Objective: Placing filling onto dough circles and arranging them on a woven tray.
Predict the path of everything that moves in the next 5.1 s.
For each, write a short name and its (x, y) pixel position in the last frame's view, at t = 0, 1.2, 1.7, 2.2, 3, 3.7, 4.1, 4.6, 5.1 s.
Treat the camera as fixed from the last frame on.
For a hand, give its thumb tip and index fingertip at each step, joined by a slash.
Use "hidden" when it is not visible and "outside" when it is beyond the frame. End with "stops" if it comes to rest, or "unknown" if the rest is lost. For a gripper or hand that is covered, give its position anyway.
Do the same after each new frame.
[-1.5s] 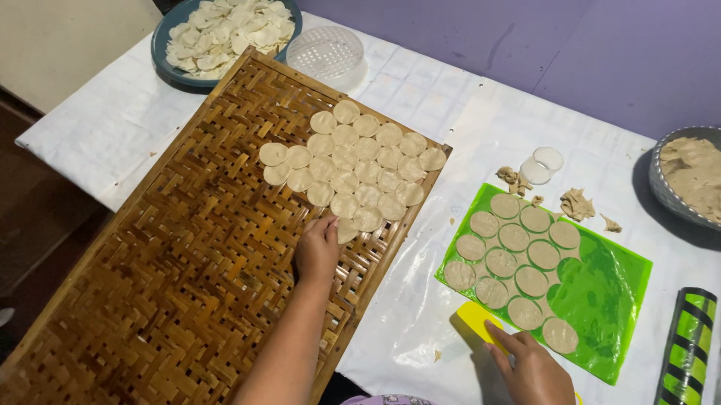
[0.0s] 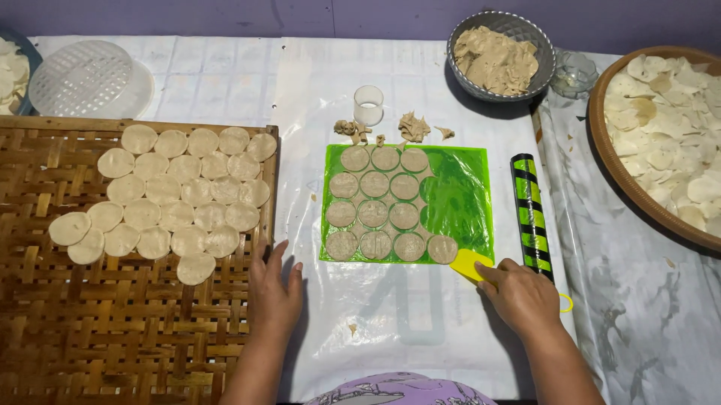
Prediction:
yellow plastic spatula: (471, 264) (481, 243) (486, 244) (484, 245) (477, 240) (478, 241) (461, 247) (441, 226) (452, 185)
dough circle: (443, 249) (443, 249) (442, 246) (424, 246) (180, 250) (152, 271) stops
strip of dough trimming: (421, 228) (421, 228) (421, 228) (421, 228) (421, 228) (421, 228) (421, 228) (423, 213) (432, 181)
left hand: (297, 268)/(286, 244) (419, 254)/(424, 249) (443, 239)/(442, 236) (424, 235)/(427, 235) (153, 254)/(159, 245) (141, 286)/(120, 270) (188, 285)/(175, 261) (327, 290)/(321, 268) (327, 290)/(320, 268)
right hand: (483, 287)/(482, 270) (483, 268)/(492, 245) (486, 269)/(499, 247) (484, 270)/(496, 248) (482, 267)/(490, 247) (484, 267)/(494, 248) (463, 271)/(474, 251) (446, 244)/(453, 230) (453, 203)/(460, 190)

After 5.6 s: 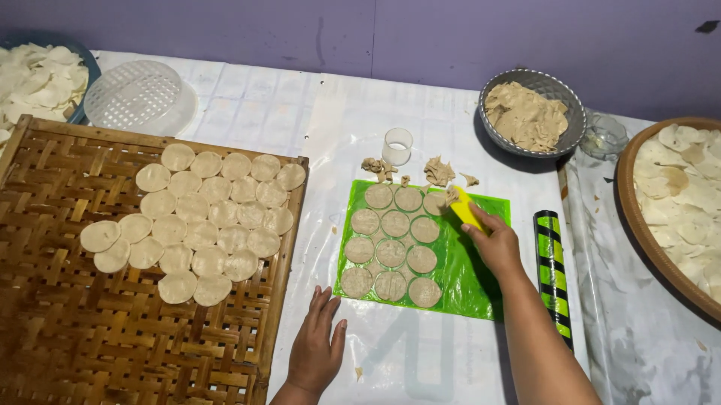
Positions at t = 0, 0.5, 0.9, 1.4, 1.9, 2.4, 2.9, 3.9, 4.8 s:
yellow plastic spatula: (463, 207) (453, 175) (461, 222) (455, 207) (388, 254) (354, 287) (375, 291) (464, 272) (404, 282)
dough circle: (435, 202) (435, 202) (435, 202) (437, 200) (363, 247) (310, 278) (152, 267) (149, 276) (149, 276)
dough circle: (421, 259) (421, 259) (421, 259) (421, 259) (421, 259) (421, 259) (421, 259) (421, 259) (382, 274)
strip of dough trimming: (448, 196) (440, 166) hidden hidden hidden hidden hidden hidden hidden
left hand: (343, 324)/(339, 301) (345, 322)/(340, 298) (345, 322)/(339, 300) (340, 322)/(339, 300) (335, 265)/(364, 270) (300, 284)/(302, 276) (143, 273)/(146, 265) (203, 292)/(172, 272) (340, 282)/(374, 293)
right hand: (465, 230)/(471, 206) (462, 190)/(454, 181) (467, 237)/(467, 228) (458, 223)/(460, 215) (398, 277)/(391, 258) (368, 308)/(362, 292) (390, 310)/(386, 297) (467, 291)/(468, 279) (418, 306)/(411, 288)

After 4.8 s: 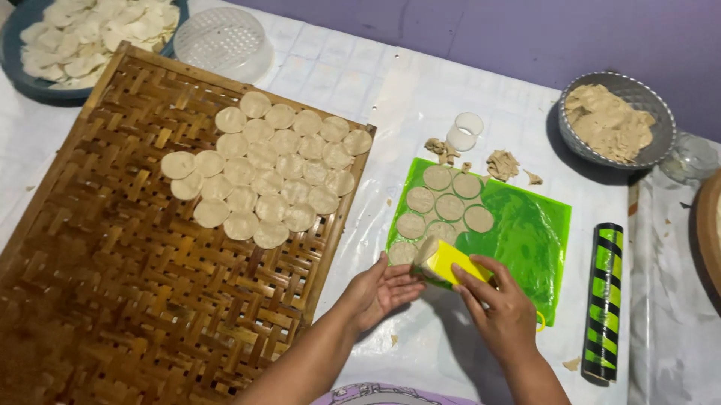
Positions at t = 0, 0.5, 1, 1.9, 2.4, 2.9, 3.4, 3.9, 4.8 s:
yellow plastic spatula: (449, 263) (408, 281) (426, 277) (430, 276) (492, 253) (496, 228) (411, 263) (417, 260) (424, 267)
dough circle: (426, 252) (369, 267) (174, 214) (178, 205) (168, 211) stops
dough circle: (479, 218) (479, 218) (479, 218) (479, 218) (479, 218) (479, 218) (384, 257) (186, 218) (136, 176)
left hand: (381, 253)/(411, 270) (352, 251)/(367, 256) (179, 220)/(173, 209) (181, 220)/(157, 191) (223, 235)/(196, 211) (331, 259)/(322, 228) (373, 248)/(384, 244) (189, 218)/(189, 204) (130, 172)/(135, 161)
right hand: (460, 288)/(456, 270) (422, 305)/(416, 291) (441, 299)/(436, 285) (445, 300)/(441, 284) (495, 272)/(499, 262) (497, 245)/(500, 237) (421, 287)/(413, 270) (431, 284)/(427, 269) (440, 289)/(434, 274)

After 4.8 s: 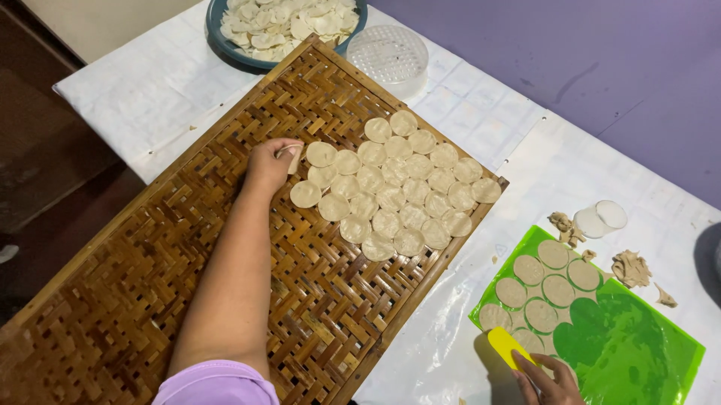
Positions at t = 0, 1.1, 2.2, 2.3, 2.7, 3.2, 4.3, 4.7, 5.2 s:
yellow plastic spatula: (507, 347) (608, 348) (579, 329) (589, 340) (572, 359) (631, 314) (621, 281) (581, 251) (609, 261)
clump of dough scraps: (566, 228) (566, 228) (566, 228) (566, 228) (566, 228) (566, 228) (566, 228) (566, 228) (607, 239)
small dough trimming: hidden (565, 314) (573, 314) (582, 324) (556, 346) (624, 302) hidden hidden hidden
left hand: (293, 154)/(299, 146) (341, 223)/(344, 196) (457, 338)/(467, 317) stops
right hand: (517, 378)/(518, 360) (608, 370)/(616, 363) (578, 352)/(584, 342) (593, 366)/(595, 353) (577, 382)/(573, 368) (629, 331)/(632, 323) (636, 287)/(642, 294) (591, 252)/(604, 263) (614, 291)/(622, 268)

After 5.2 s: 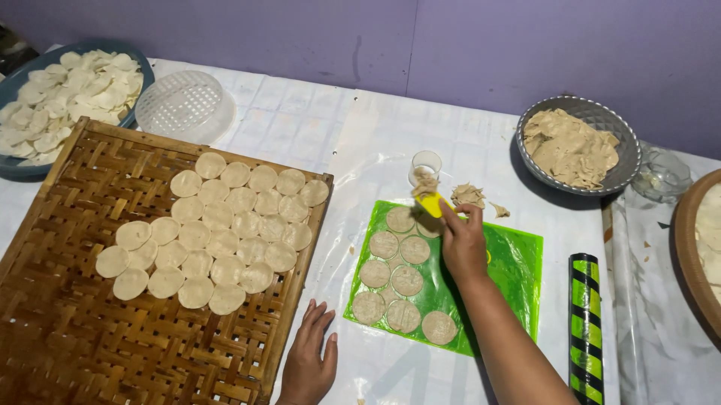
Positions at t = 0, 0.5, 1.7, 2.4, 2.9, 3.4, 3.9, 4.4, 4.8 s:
yellow plastic spatula: (429, 202) (495, 225) (456, 348) (379, 352) (406, 342) (405, 342) (453, 316) (433, 297) (386, 305)
dough circle: (438, 327) (438, 327) (434, 334) (325, 338) (99, 307) (95, 288) (84, 293) stops
dough circle: (407, 280) (407, 280) (407, 280) (407, 280) (407, 280) (407, 280) (407, 280) (407, 280) (369, 304)
clump of dough scraps: (424, 183) (466, 198) stops
left hand: (333, 341)/(334, 316) (327, 342)/(331, 320) (316, 339)/(321, 316) (318, 334)/(323, 330) (82, 310)/(88, 300) (74, 298)/(82, 280) (113, 298)/(86, 273) (235, 310)/(229, 277) (326, 308)/(357, 316)
right hand: (445, 225)/(439, 204) (504, 236)/(505, 251) (487, 373)/(472, 352) (410, 373)/(392, 354) (441, 360)/(420, 344) (441, 362)/(420, 347) (479, 344)/(472, 322) (456, 321)/(443, 302) (416, 332)/(398, 308)

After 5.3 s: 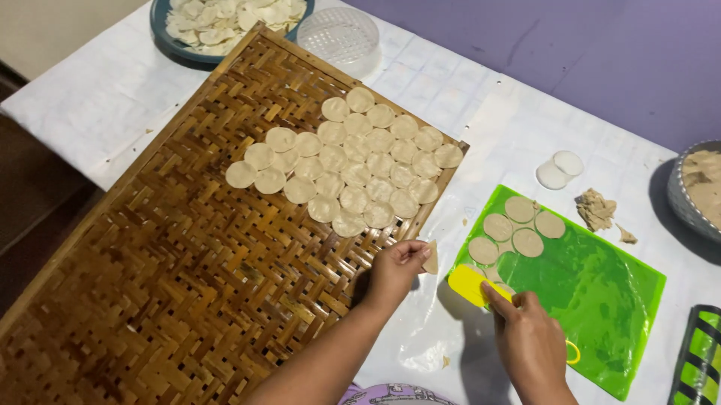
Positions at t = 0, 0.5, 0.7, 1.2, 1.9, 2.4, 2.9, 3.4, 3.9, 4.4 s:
yellow plastic spatula: (471, 285) (490, 296) (494, 302) (495, 300) (546, 271) (523, 244) (447, 274) (464, 286) (472, 292) (548, 267)
dough circle: (430, 259) (233, 144) (263, 137) (251, 133) stops
dough circle: (527, 242) (527, 242) (527, 242) (527, 242) (527, 242) (502, 234) (416, 248) (228, 151) stops
left hand: (427, 254)/(429, 249) (226, 143)/(226, 133) (251, 136)/(254, 127) (235, 135)/(241, 123) (322, 178)/(307, 143) (402, 218)/(411, 211) (410, 239)/(413, 235) (220, 157)/(223, 150) (215, 142)/(222, 140) (234, 153)/(216, 141)
right hand: (496, 312)/(486, 293) (518, 326)/(508, 306) (525, 332)/(511, 309) (527, 334)/(514, 308) (567, 295)/(554, 278) (546, 278)/(538, 251) (480, 298)/(461, 279) (491, 308)/(482, 290) (502, 319)/(489, 298) (566, 292)/(563, 276)

